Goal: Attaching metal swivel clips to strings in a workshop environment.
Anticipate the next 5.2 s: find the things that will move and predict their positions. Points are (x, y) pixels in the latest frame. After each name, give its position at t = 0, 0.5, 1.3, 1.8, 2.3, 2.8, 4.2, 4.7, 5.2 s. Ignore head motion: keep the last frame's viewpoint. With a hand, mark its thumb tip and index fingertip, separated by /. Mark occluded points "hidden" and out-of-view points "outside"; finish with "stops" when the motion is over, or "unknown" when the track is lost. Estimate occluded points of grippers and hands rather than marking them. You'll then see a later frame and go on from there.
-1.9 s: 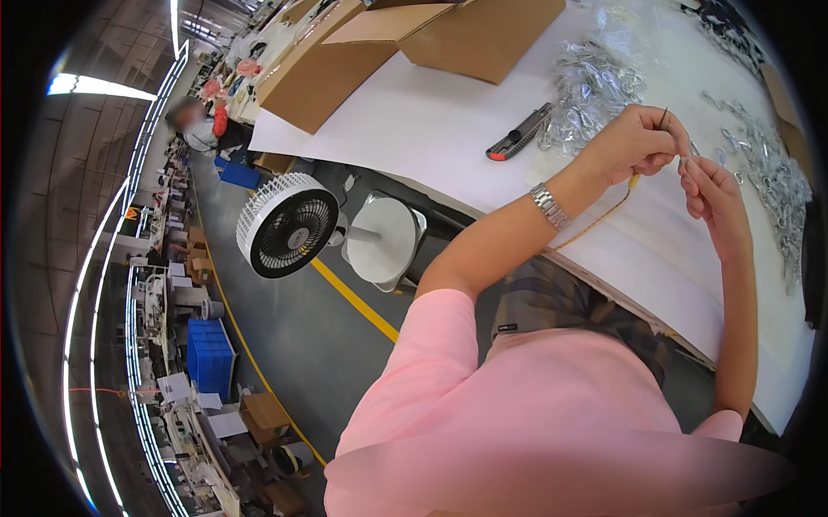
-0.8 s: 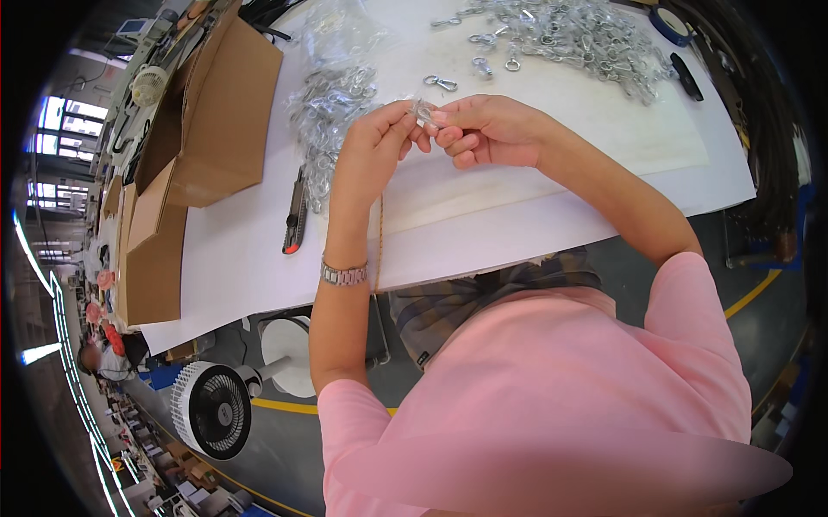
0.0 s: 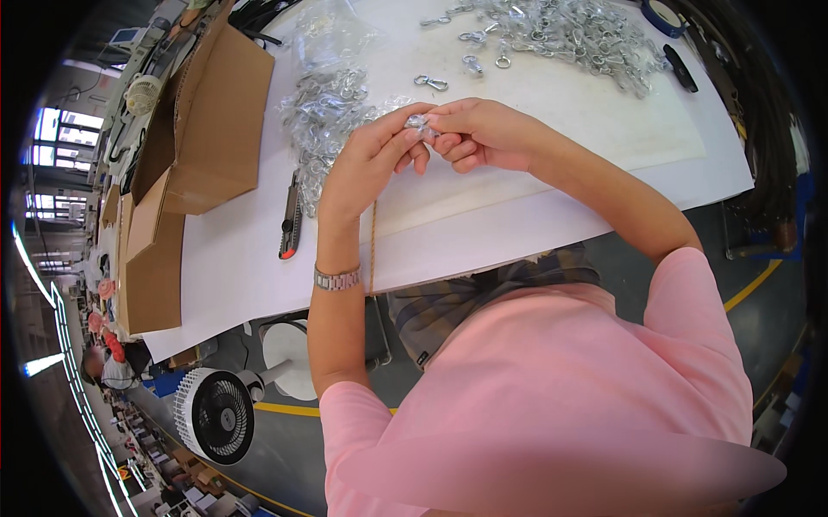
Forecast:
thread snips with yellow end and braided cord: (386, 162) hidden hidden (365, 152) (398, 121) (403, 127) (411, 134) (409, 137) (391, 125)
metal swivel clip with clear plastic sleeve: (422, 124) (429, 115) (423, 107) hidden hidden hidden hidden hidden hidden
metal swivel clip with clear plastic sleeve: hidden hidden hidden (392, 117) (431, 115) (442, 124) (428, 85) (428, 97) (415, 92)
left hand: (416, 130)/(434, 109) (409, 116)/(422, 94) (398, 110)/(409, 95) (390, 135)/(381, 133) (417, 95)/(417, 108) (425, 106)/(418, 128) (432, 96)/(443, 103) (437, 104)/(442, 110) (412, 90)/(421, 92)
right hand: (429, 118)/(432, 137) (433, 108)/(433, 128) (439, 96)/(420, 114) (460, 98)/(452, 100) (434, 119)/(438, 126) (436, 116)/(441, 130) (437, 63)/(424, 81) (437, 74)/(425, 82) (450, 63)/(437, 72)

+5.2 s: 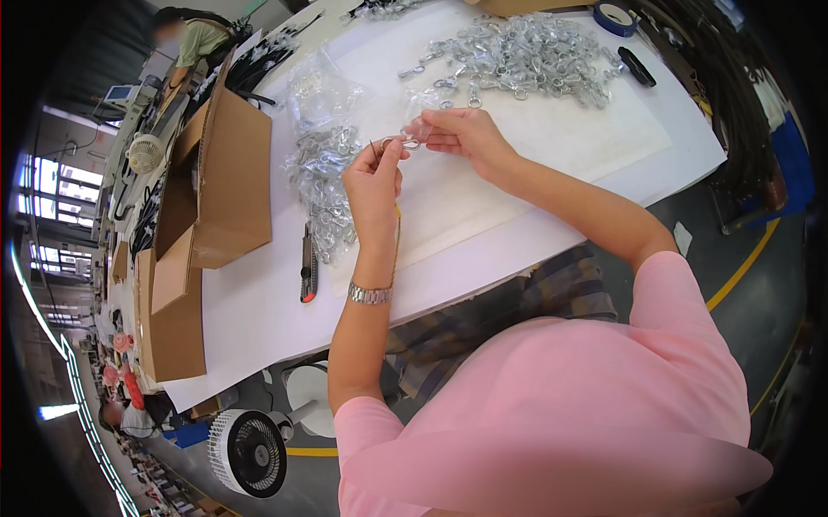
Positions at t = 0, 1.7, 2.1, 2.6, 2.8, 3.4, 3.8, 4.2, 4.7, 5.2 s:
thread snips with yellow end and braided cord: (386, 174) (375, 179) (382, 182) (393, 173) (387, 173) (371, 172) (363, 172) (362, 179) (371, 178) (384, 168)
metal swivel clip with clear plastic sleeve: hidden hidden hidden hidden hidden (371, 165) (399, 160) (397, 148) (402, 162) (425, 167)
left hand: (399, 141)/(407, 141) (381, 143)/(384, 145) (397, 157)/(413, 143) (397, 147)/(405, 138) (347, 139)/(361, 137) (331, 142)/(342, 139) (382, 155)/(371, 150) (388, 154)/(390, 157) (394, 151)/(395, 159) (407, 156)/(397, 166)
right hand: (429, 111)/(418, 120) (414, 158)/(423, 167) (419, 152)/(427, 166) (424, 144)/(419, 153) (466, 67)/(450, 73) (408, 169)/(408, 165) (413, 149)/(416, 150) (414, 131)/(412, 135) (414, 165)/(418, 171) (417, 167)/(418, 176)

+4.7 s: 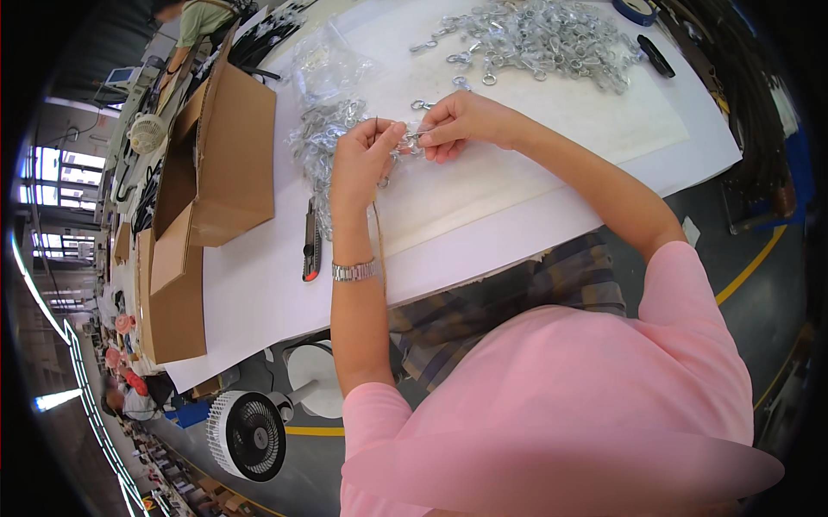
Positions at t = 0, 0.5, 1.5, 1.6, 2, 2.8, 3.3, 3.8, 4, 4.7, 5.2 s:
thread snips with yellow end and braided cord: (379, 153) (393, 143) (408, 156) (409, 159) (395, 156) (385, 151) (398, 155) (378, 154) (384, 152) (367, 149) (393, 153)
metal swivel clip with clear plastic sleeve: (413, 137) (436, 143) (420, 114) (424, 115) (419, 118) (407, 114) (413, 111) (419, 119) (416, 134) (410, 130) (416, 124)
left hand: (405, 126)/(405, 133) (418, 131)/(407, 141) (424, 121)/(436, 128) (426, 123)/(439, 132) (415, 124)/(420, 130) (402, 116)/(409, 112) (412, 116)/(409, 102) (379, 110)/(392, 106) (398, 118)/(407, 121) (364, 119)/(376, 114) (417, 134)/(431, 115)
right hand: (425, 140)/(429, 146) (428, 142)/(429, 152) (420, 92)/(401, 114) (423, 88)/(403, 110) (430, 95)/(420, 110) (439, 83)/(424, 94) (432, 92)/(411, 100) (419, 101)/(402, 103) (414, 119)/(397, 122) (421, 128)/(425, 141) (427, 125)/(436, 140)

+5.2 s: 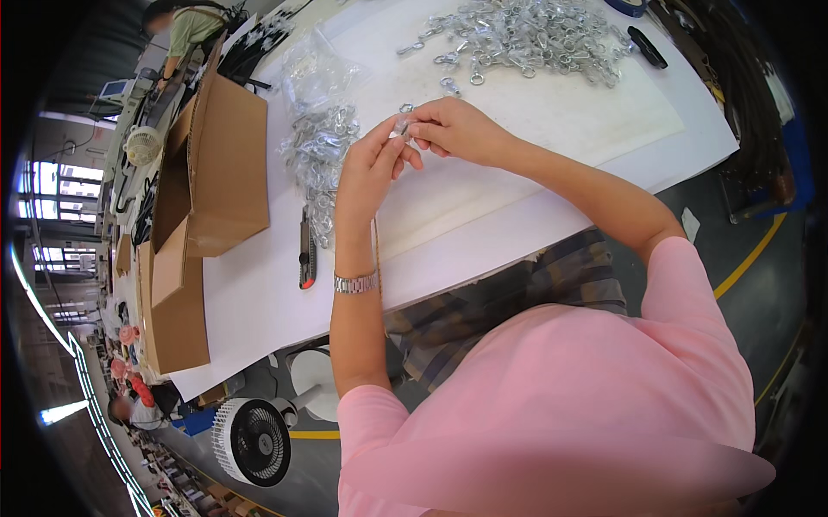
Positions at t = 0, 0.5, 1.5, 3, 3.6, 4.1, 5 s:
thread snips with yellow end and braided cord: (382, 160) (335, 154) (372, 154) (372, 164) (365, 158) (387, 157) (377, 152)
metal swivel clip with clear plastic sleeve: (396, 157) (396, 157) (395, 128) (393, 124) (385, 122) (395, 119) (401, 141)
left hand: (405, 140)/(418, 120) (342, 129)/(350, 124) (392, 128)/(397, 130) (396, 128)/(398, 129) (378, 122)/(384, 116) (402, 127)/(398, 112) (396, 125)/(400, 130)
right hand: (415, 130)/(425, 144) (453, 52)/(443, 63) (414, 112)/(421, 129) (422, 88)/(408, 103) (418, 91)/(406, 105) (413, 109)/(404, 126) (401, 143)/(410, 154)

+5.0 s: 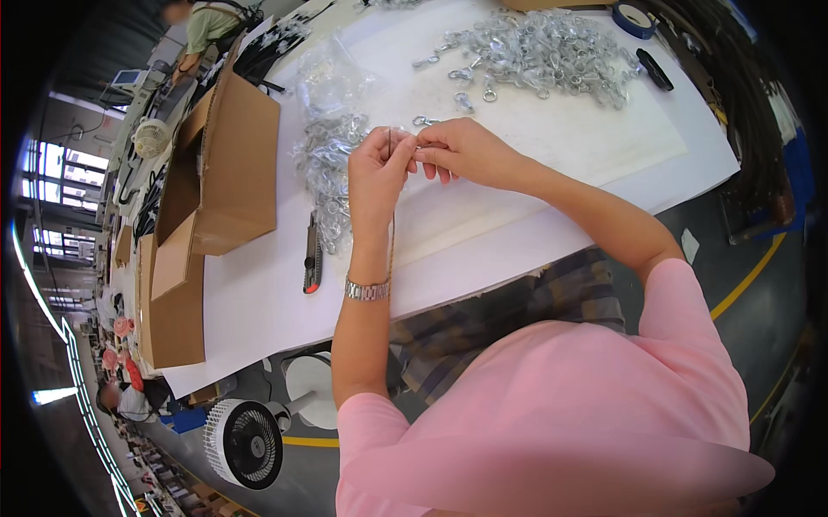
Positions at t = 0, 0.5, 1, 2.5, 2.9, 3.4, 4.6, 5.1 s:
thread snips with yellow end and braided cord: (391, 160) (385, 170) (396, 172) (373, 158) (377, 166) (392, 157) (402, 178) (385, 167)
metal swivel clip with clear plastic sleeve: hidden hidden hidden (408, 153) (416, 147) (434, 150) (433, 142) (414, 132)
left hand: (411, 136)/(414, 140) (404, 140)/(409, 140) (414, 146)/(432, 134) (397, 137)/(399, 141) (397, 134)/(401, 140) (412, 136)/(408, 146) (424, 145)/(430, 149) (404, 134)/(407, 131)
right hand: (415, 154)/(422, 165) (424, 144)/(420, 159) (426, 141)/(430, 154) (419, 152)/(417, 163) (422, 149)/(419, 157) (426, 146)/(427, 159) (431, 102)/(422, 113) (434, 95)/(425, 107)

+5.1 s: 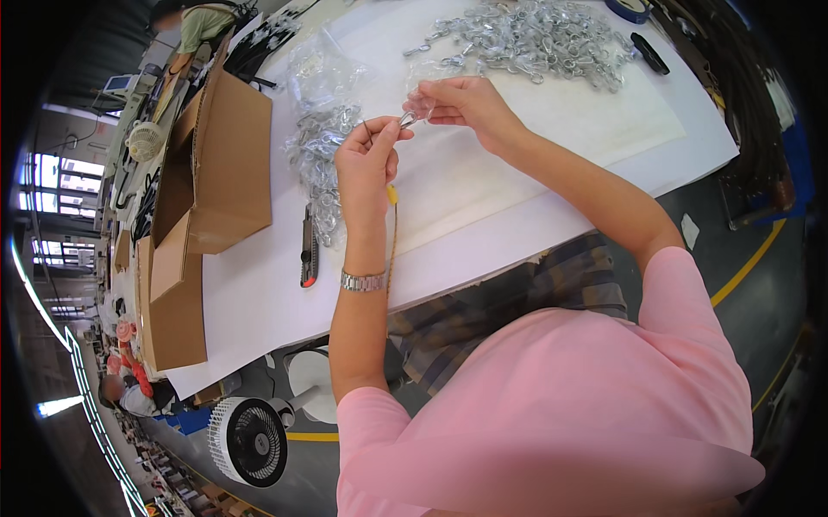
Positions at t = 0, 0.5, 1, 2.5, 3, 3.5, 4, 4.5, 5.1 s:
thread snips with yellow end and braided cord: (378, 158) (393, 159) (386, 161) (377, 157) (377, 162) (381, 162) (325, 156) (326, 161) (367, 146)
metal swivel clip with clear plastic sleeve: hidden hidden hidden hidden hidden hidden (367, 147) (367, 147) (401, 123)
left hand: (395, 124)/(398, 121) (410, 125)/(404, 110) (400, 122)/(394, 107) (383, 129)/(400, 118) (400, 138)/(415, 123) (400, 135)/(416, 115) (323, 124)/(337, 114) (325, 125)/(333, 120) (382, 121)/(393, 133)
right hand: (424, 84)/(416, 96) (426, 90)/(410, 100) (417, 102)/(404, 114) (409, 124)/(407, 138) (407, 120)/(417, 137) (410, 122)/(411, 137) (443, 48)/(423, 50) (393, 136)/(395, 131) (413, 117)/(418, 121)

